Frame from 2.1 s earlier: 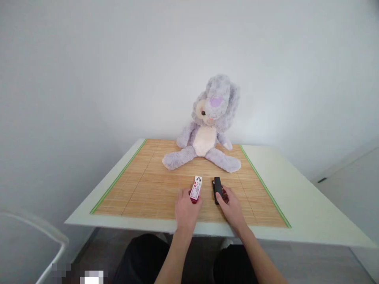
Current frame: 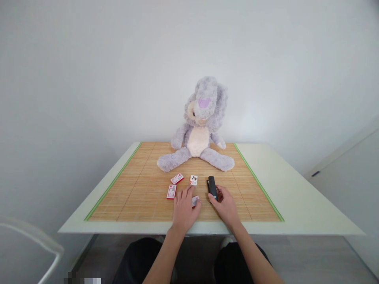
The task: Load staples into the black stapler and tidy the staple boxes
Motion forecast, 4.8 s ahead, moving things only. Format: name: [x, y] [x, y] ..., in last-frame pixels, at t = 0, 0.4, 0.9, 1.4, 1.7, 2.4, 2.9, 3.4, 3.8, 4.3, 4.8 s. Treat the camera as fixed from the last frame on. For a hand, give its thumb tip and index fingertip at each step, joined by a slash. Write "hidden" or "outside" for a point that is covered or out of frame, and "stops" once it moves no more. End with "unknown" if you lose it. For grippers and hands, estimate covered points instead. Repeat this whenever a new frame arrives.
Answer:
black stapler: [211, 187] [213, 188] [204, 193] [194, 193] [198, 195] [205, 194] stops
red and white staple box: [195, 201] [195, 202] [196, 209] [197, 208] [196, 208] [194, 208] [200, 208] [203, 209] [201, 209] [197, 209] [192, 209]
left hand: [197, 200]/[197, 185] [198, 202]/[195, 190] [200, 217]/[199, 200] [198, 216]/[197, 200] [198, 215]/[196, 198] [193, 215]/[191, 202] [200, 215]/[199, 204] [193, 215]/[192, 207] [193, 217]/[193, 201] [193, 217]/[192, 202] [194, 215]/[191, 207]
right hand: [211, 194]/[215, 188] [212, 194]/[216, 190] [212, 198]/[208, 190] [190, 198]/[189, 192] [204, 189]/[202, 183] [237, 195]/[237, 188] [208, 207]/[209, 212] [210, 216]/[206, 206] [206, 202]/[202, 194] [194, 192]/[194, 193] [196, 207]/[195, 209]

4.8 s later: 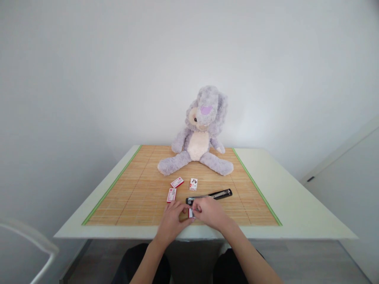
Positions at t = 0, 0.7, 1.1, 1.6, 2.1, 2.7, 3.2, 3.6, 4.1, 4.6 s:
black stapler: [210, 197] [210, 197] [210, 197] [210, 197] [205, 199] [193, 198] [189, 199] [206, 197] [208, 197] [209, 196]
red and white staple box: [192, 213] [193, 214] [203, 212] [196, 213] [196, 213] [196, 213] [196, 213] [184, 203] [178, 196] [181, 194]
left hand: [193, 220]/[191, 211] [194, 219]/[190, 211] [193, 219]/[191, 211] [193, 221]/[191, 209] [196, 223]/[193, 203] [195, 221]/[194, 204] [195, 223]/[195, 206] [184, 207]/[180, 204] [180, 197]/[173, 193] [182, 196]/[180, 183]
right hand: [196, 211]/[195, 213] [198, 212]/[196, 214] [213, 218]/[212, 212] [202, 220]/[200, 216] [231, 191]/[229, 188] [196, 196]/[200, 195] [194, 201]/[193, 196] [212, 198]/[211, 192] stops

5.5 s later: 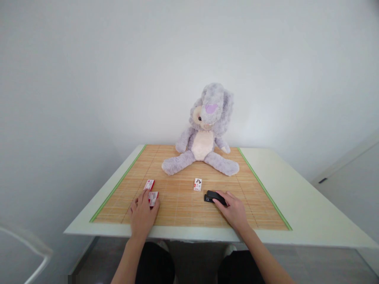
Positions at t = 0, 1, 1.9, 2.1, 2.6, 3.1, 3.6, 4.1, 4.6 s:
black stapler: [215, 198] [215, 198] [217, 197] [214, 196] [177, 196] [160, 194] stops
small white box with black picture: [198, 185] [169, 183] [155, 186] stops
left hand: [156, 199]/[151, 189] [165, 191]/[173, 182] [144, 193]/[143, 184] [145, 192]/[145, 185] [148, 192]/[148, 185] stops
right hand: [217, 199]/[215, 192] [216, 200]/[216, 192] [219, 198]/[221, 193] [216, 198]/[218, 198] [179, 211]/[178, 203] [158, 210]/[162, 198] stops

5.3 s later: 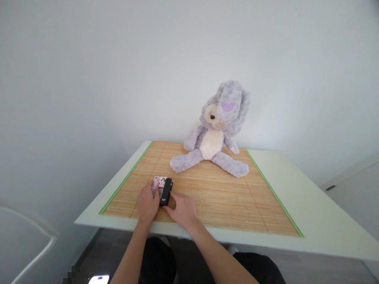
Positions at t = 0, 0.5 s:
left hand: [156, 188]/[155, 181] [150, 188]/[143, 179]
right hand: [165, 207]/[169, 194] [215, 193]/[218, 182]

